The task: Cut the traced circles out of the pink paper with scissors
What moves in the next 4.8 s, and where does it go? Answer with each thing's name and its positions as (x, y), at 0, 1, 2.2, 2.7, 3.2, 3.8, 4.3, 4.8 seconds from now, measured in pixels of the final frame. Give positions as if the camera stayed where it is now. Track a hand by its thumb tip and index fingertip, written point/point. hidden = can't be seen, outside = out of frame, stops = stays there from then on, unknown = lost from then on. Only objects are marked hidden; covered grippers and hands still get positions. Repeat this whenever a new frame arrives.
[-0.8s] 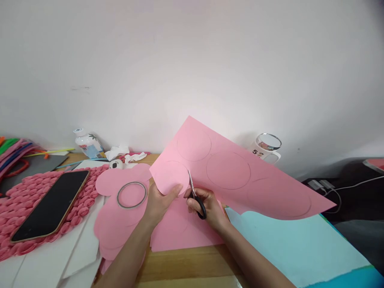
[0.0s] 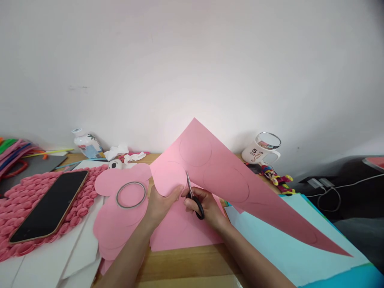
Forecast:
pink paper sheet with traced circles: (226, 178) (223, 178) (220, 183) (217, 189) (220, 185) (209, 168) stops
left hand: (181, 186)/(176, 192) (183, 187)/(178, 193) (181, 185)/(174, 195) (184, 185)/(177, 195) (184, 188)/(180, 175) (183, 189)/(179, 178) (184, 190)/(180, 180) (184, 190)/(182, 184)
right hand: (182, 202)/(185, 201) (187, 201)/(185, 199) (188, 196)/(186, 199) (193, 193)/(186, 201) unknown

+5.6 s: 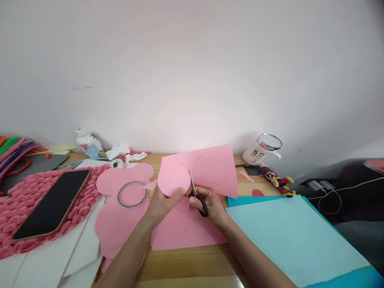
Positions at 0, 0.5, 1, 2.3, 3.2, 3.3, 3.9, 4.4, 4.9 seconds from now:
pink paper sheet with traced circles: (212, 170) (211, 172) (214, 175) (217, 178) (216, 178) (216, 177) (216, 177) (216, 180) (215, 181)
left hand: (184, 189)/(180, 190) (184, 183)/(178, 200) (186, 189)/(178, 204) (185, 191)/(178, 201) (186, 191)/(180, 198) (186, 191)/(180, 198) (184, 188)/(177, 202) (186, 189)/(176, 207) (186, 190)/(177, 206)

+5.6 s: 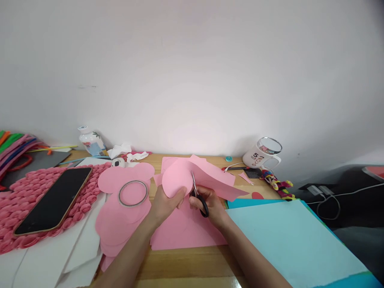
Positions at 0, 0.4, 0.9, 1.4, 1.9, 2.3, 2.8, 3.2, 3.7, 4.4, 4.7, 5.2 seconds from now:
right hand: (188, 197)/(194, 204) (189, 199)/(193, 204) (189, 198)/(187, 198) (188, 198)/(188, 199) (188, 198)/(191, 201) (188, 198)/(190, 201) (189, 197)/(188, 199) (189, 197)/(187, 197) (188, 198)/(186, 199) (189, 198)/(191, 199) (189, 197)/(190, 200) (190, 197)/(188, 198)

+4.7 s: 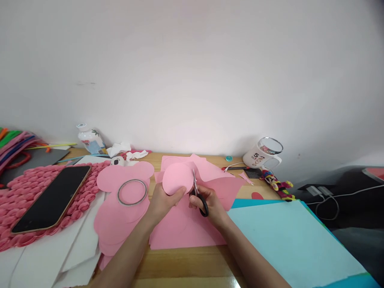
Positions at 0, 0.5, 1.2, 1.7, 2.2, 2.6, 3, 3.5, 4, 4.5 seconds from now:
black-handled scissors: (197, 194) (198, 194) (196, 195) (197, 196) (197, 196) (197, 196) (197, 196) (196, 196) (190, 207) (248, 201)
pink paper sheet with traced circles: (218, 186) (218, 185) (217, 185) (218, 184) (218, 183) (217, 183) (216, 181) (211, 181) (202, 178) (200, 184)
pink paper circle: (178, 178) (178, 178) (177, 178) (177, 179) (177, 179) (177, 178) (176, 177) (171, 177) (160, 172) (166, 174)
left hand: (185, 188)/(177, 197) (185, 188)/(176, 197) (184, 187)/(176, 200) (186, 188)/(176, 201) (185, 188)/(175, 201) (185, 187)/(174, 201) (183, 185)/(174, 200) (181, 184)/(177, 199) (171, 176)/(176, 185) (172, 182)/(171, 192)
right hand: (188, 197)/(190, 199) (190, 196)/(188, 197) (187, 197)/(188, 198) (187, 197)/(192, 202) (187, 196)/(190, 201) (188, 197)/(187, 199) (188, 197)/(187, 200) (185, 200)/(187, 197) (184, 220)/(183, 210) (270, 213)/(231, 200)

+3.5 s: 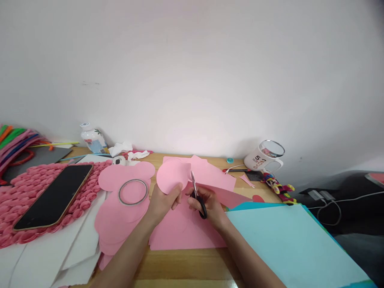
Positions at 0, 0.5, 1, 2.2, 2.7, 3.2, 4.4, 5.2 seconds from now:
black-handled scissors: (197, 197) (190, 208) (249, 203) (198, 200) (200, 198) stops
pink paper sheet with traced circles: (212, 182) (204, 179) (201, 185) hidden (201, 184) stops
pink paper circle: (172, 178) (161, 172) (167, 175) hidden (179, 182) stops
left hand: (182, 185)/(178, 199) (172, 177)/(177, 186) (173, 182)/(172, 192) unknown
right hand: (186, 201)/(188, 198) (185, 221)/(184, 211) (271, 215)/(232, 202) (191, 203)/(186, 201) (193, 202)/(195, 205) (193, 204)/(194, 204) (191, 200)/(193, 206) (192, 200)/(192, 202)

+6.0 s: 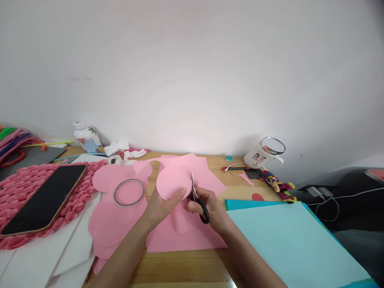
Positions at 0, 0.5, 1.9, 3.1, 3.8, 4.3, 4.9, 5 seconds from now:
black-handled scissors: (197, 199) (197, 199) (198, 198) (198, 199) (194, 210) (204, 195) (235, 180) (235, 180)
pink paper sheet with traced circles: (198, 182) (197, 182) (197, 182) (195, 182) (190, 181) (189, 182) (197, 176) (198, 174)
pink paper circle: (174, 182) (173, 181) (173, 179) (173, 180) (156, 171) (142, 172) (133, 174) (133, 174)
left hand: (184, 188)/(184, 175) (183, 186)/(186, 178) (181, 185)/(180, 176) (181, 185)/(180, 180) (165, 173)/(172, 173) (148, 171)/(168, 170) (172, 183)/(182, 182) (176, 183)/(178, 177)
right hand: (187, 203)/(192, 206) (187, 202)/(189, 204) (187, 201)/(189, 205) (188, 202)/(189, 206) (177, 229)/(183, 205) (188, 198)/(195, 192) (222, 173)/(227, 174) (223, 174)/(226, 173)

